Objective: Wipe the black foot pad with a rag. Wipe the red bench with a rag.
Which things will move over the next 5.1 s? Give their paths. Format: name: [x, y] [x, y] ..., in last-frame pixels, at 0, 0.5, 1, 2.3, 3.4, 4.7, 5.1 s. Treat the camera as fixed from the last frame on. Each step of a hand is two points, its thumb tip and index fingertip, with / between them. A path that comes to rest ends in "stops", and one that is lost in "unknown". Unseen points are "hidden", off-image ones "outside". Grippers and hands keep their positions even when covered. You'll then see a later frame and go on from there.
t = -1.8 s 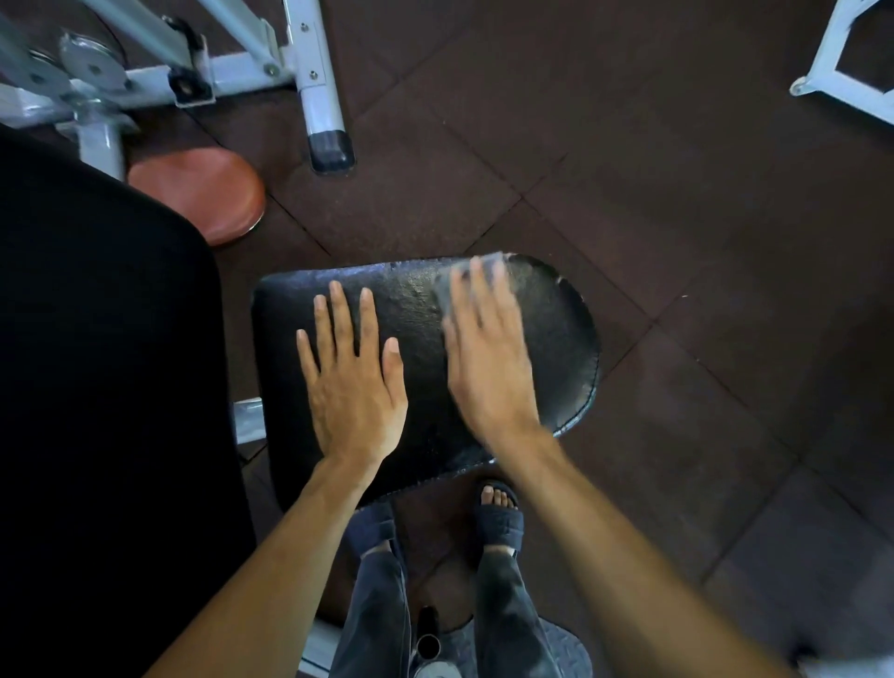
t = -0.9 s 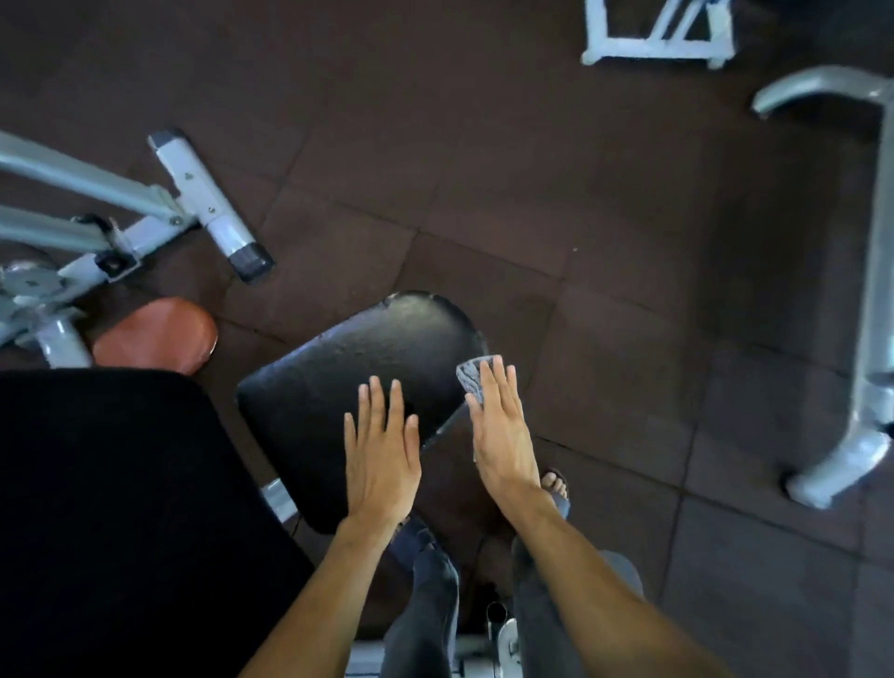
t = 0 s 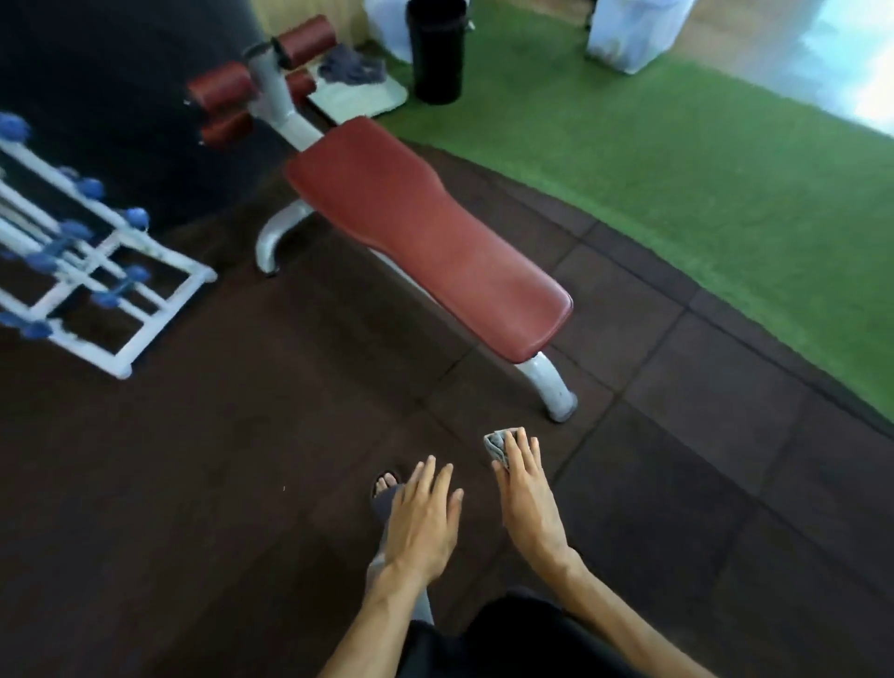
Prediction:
small gray rag: [501, 446] [500, 337] [514, 301] [512, 269] [510, 276] [439, 240] [436, 210]
left hand: [462, 486]/[449, 460] [437, 329]/[442, 318] [479, 271]/[480, 270] [485, 263]/[496, 249] [511, 294]/[521, 281] [430, 255]/[441, 237] [432, 224]/[437, 209]
right hand: [495, 467]/[509, 436] [489, 348]/[507, 335] [506, 301]/[522, 300] [501, 275]/[517, 270] [519, 308]/[539, 304] [491, 271]/[511, 266] [482, 268]/[502, 263]

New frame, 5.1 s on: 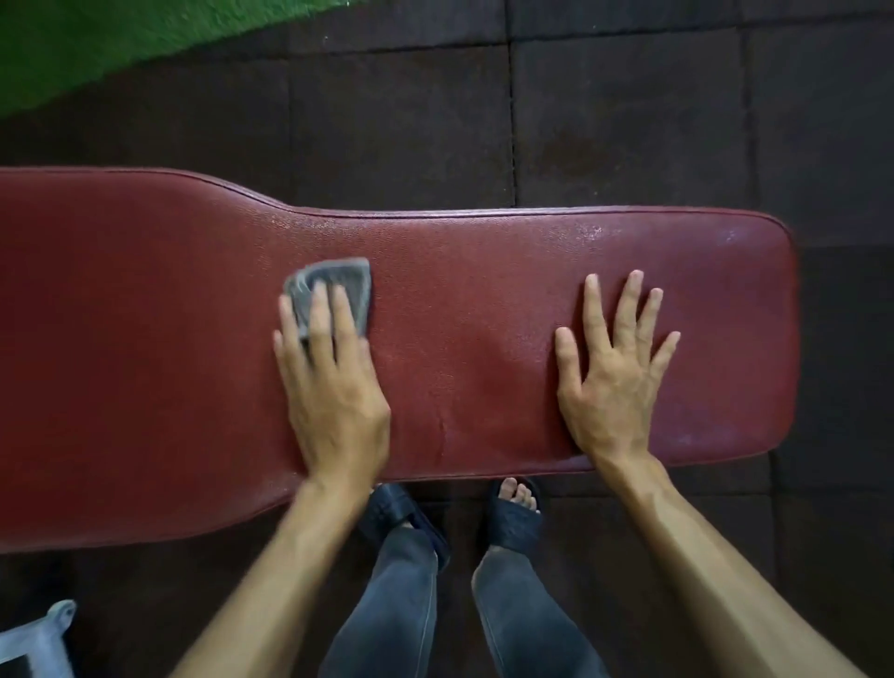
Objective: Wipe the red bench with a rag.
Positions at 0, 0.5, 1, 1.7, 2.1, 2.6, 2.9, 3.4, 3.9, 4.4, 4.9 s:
small gray rag: [330, 296] [308, 351] [226, 366] [282, 305] [161, 401] [69, 375] [76, 195] [23, 238] [34, 263] [34, 338] [49, 382]
left hand: [357, 341]/[328, 290] [340, 400]/[312, 349] [257, 415]/[230, 358] [290, 349]/[285, 290] [192, 456]/[162, 398] [112, 427]/[73, 371] [98, 256]/[82, 197] [44, 287]/[25, 228] [41, 315]/[28, 251] [35, 391]/[29, 325] [62, 433]/[64, 371]
right hand: [562, 332]/[590, 281] [525, 327]/[543, 274] [440, 345]/[463, 290] [355, 344]/[371, 293] [271, 322]/[295, 270] [273, 325]/[297, 272] [269, 335]/[283, 281] [170, 355]/[200, 298] [162, 354]/[197, 300] [158, 353]/[192, 300] [147, 360]/[189, 304]

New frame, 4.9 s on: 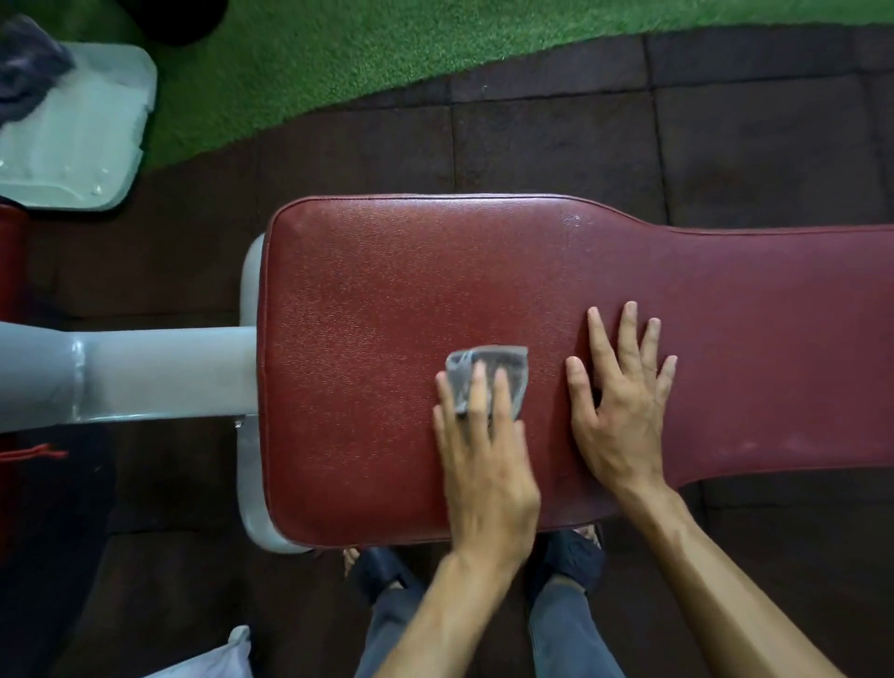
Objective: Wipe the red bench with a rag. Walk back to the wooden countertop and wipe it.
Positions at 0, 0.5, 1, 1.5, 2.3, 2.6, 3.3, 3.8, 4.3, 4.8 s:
small gray rag: [487, 380] [513, 338] [565, 359] [759, 338] outside outside outside hidden hidden hidden
left hand: [515, 426]/[494, 371] [444, 360]/[427, 307] [502, 318]/[484, 264] [677, 310]/[660, 259] outside outside outside unknown
right hand: [574, 359]/[596, 310] [487, 380]/[512, 328] [554, 398]/[562, 346] [755, 380]/[756, 330] outside outside outside unknown

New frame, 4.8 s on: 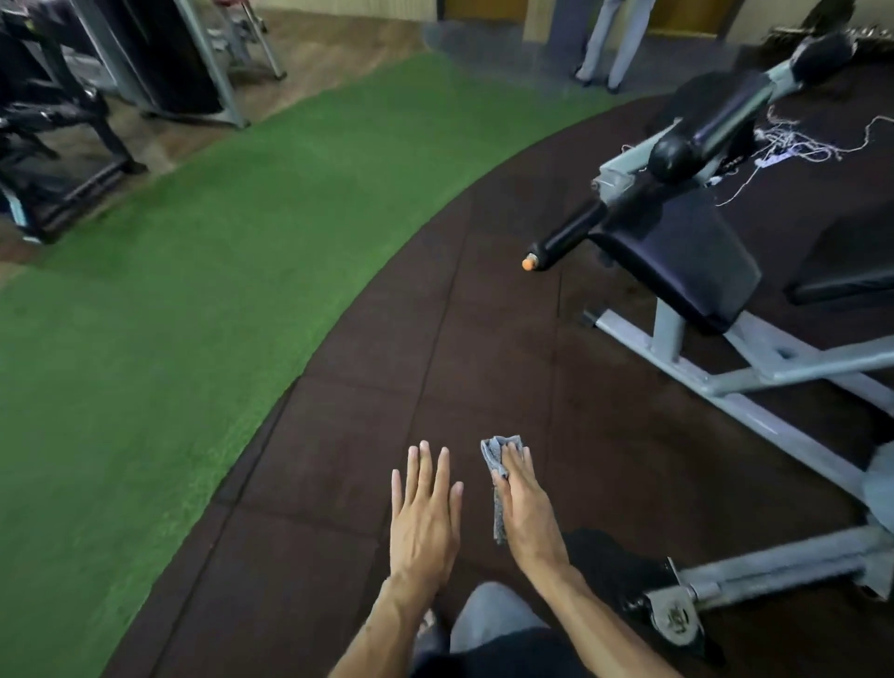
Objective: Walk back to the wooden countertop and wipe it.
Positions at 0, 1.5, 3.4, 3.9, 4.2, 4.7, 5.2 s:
small gray rag: [500, 459] [525, 42] outside outside outside stops
left hand: [453, 486]/[444, 458] [503, 63]/[501, 74] outside outside outside stops
right hand: [496, 473]/[503, 442] [522, 39]/[527, 49] outside outside outside outside outside

